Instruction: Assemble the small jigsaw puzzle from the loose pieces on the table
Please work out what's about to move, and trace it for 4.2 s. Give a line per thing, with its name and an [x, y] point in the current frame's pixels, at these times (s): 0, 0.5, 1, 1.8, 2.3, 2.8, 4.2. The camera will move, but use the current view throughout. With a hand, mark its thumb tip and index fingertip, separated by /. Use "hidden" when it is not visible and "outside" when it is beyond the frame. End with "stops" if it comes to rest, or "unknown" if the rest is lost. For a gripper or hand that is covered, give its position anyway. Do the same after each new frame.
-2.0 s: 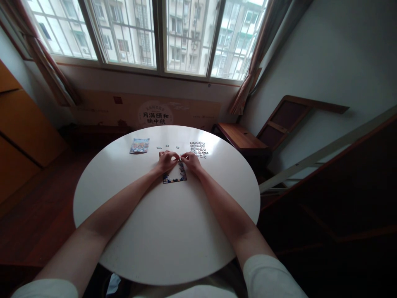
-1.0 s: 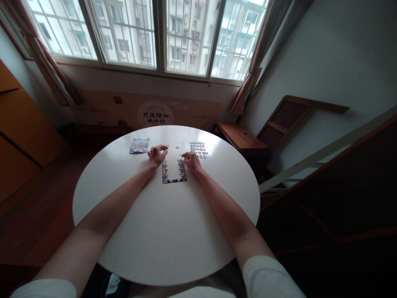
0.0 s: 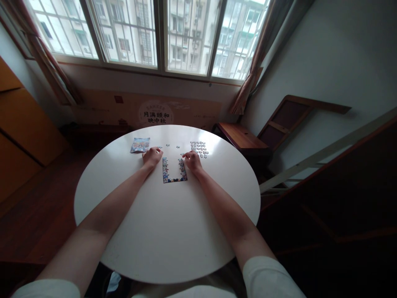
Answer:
left hand: [161, 152]/[161, 153] [161, 152]/[161, 153] [161, 152]/[161, 154] [161, 152]/[161, 154] [162, 153]/[162, 154] [162, 153]/[162, 154] [172, 152]/[173, 155]
right hand: [187, 157]/[182, 157] [186, 158]/[182, 159] [187, 157]/[183, 158] [187, 157]/[183, 158] [185, 151]/[182, 149] [178, 153]/[176, 154] [182, 155]/[179, 157]

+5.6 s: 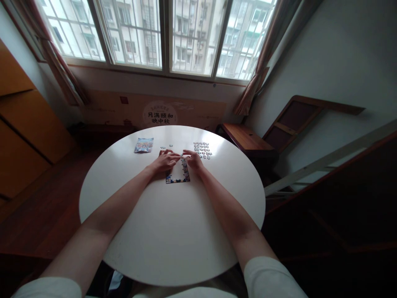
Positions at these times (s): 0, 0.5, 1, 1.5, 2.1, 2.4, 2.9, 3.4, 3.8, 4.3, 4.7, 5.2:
small jigsaw piece: [185, 153] [185, 153] [185, 153] [185, 153] [185, 153] [185, 153] [185, 152] [177, 155] [175, 156] stops
left hand: [175, 161]/[182, 159] [177, 161]/[183, 160] [178, 162]/[183, 161] [176, 163]/[183, 161] [174, 159]/[179, 156] [172, 157]/[176, 155] [171, 156]/[174, 155] [166, 151]/[170, 149] [165, 152]/[169, 150] [157, 153]/[157, 141] [160, 152]/[163, 147] [161, 150]/[166, 150]
right hand: [188, 157]/[182, 151] [188, 156]/[182, 154] [188, 156]/[183, 156] [188, 157]/[183, 156] [189, 157]/[183, 156] [191, 157]/[186, 149] [188, 158]/[185, 148] [180, 158]/[177, 152] [176, 161]/[173, 155] [178, 161]/[176, 151] [177, 162]/[176, 152] [174, 164]/[173, 160]

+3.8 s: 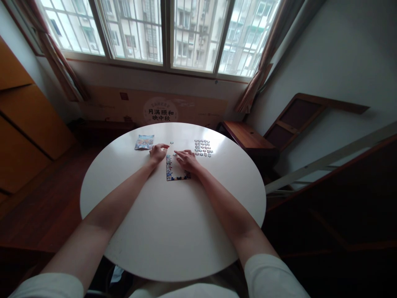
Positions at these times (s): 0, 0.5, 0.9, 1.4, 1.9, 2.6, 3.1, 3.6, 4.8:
left hand: [166, 149]/[169, 147] [158, 150]/[158, 138] [160, 149]/[164, 144] [162, 147]/[166, 147] [163, 148]/[167, 148] [167, 148]/[168, 148] [169, 149]/[168, 152] stops
right hand: [177, 159]/[173, 152] [178, 158]/[177, 148] [178, 159]/[177, 149] [175, 161]/[174, 157] [173, 161]/[172, 154] [177, 155]/[176, 156] [179, 146]/[182, 146] [173, 155]/[180, 155] [175, 155]/[177, 156]

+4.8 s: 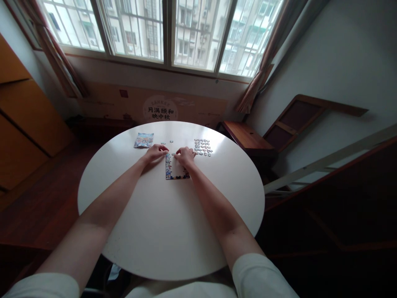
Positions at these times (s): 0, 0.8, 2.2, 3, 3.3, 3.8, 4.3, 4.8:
small jigsaw piece: [171, 142] [171, 142] [171, 142] [171, 142] [171, 142] [171, 142] [172, 142] [180, 148]
left hand: [168, 153]/[168, 152] [167, 154]/[168, 153] [165, 151]/[168, 149] [167, 150]/[167, 146] [167, 149]/[166, 144] [168, 147]/[168, 142] [175, 148]/[174, 141] [182, 150]/[181, 149]
right hand: [175, 154]/[176, 155] [173, 153]/[173, 154] [183, 151]/[179, 149] [182, 152]/[179, 150] [182, 151]/[179, 150] [181, 152]/[178, 150] [185, 149]/[181, 147] [186, 149]/[182, 146]

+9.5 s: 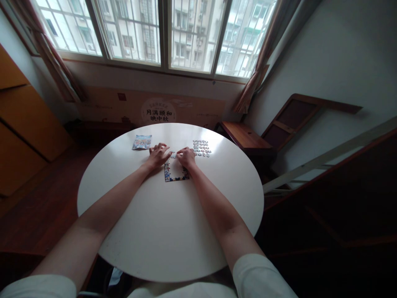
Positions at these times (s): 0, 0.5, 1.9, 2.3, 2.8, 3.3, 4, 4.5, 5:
small jigsaw piece: [173, 153] [174, 154] [175, 155] [178, 154] [178, 154] [181, 150] [189, 145] [178, 156] [178, 156]
left hand: [171, 153]/[170, 149] [172, 155]/[173, 154] [172, 156]/[174, 155] [171, 155]/[174, 153] [173, 157]/[174, 158] [172, 157]/[173, 159] [172, 157]/[173, 159] [172, 158]/[175, 157] [174, 159]/[177, 159]
right hand: [178, 154]/[176, 154] [177, 155]/[176, 154] [178, 154]/[178, 155] [182, 153]/[180, 153] [181, 153]/[179, 154] [184, 151]/[182, 152] [193, 146]/[190, 146] [182, 154]/[181, 156] [182, 154]/[180, 157]

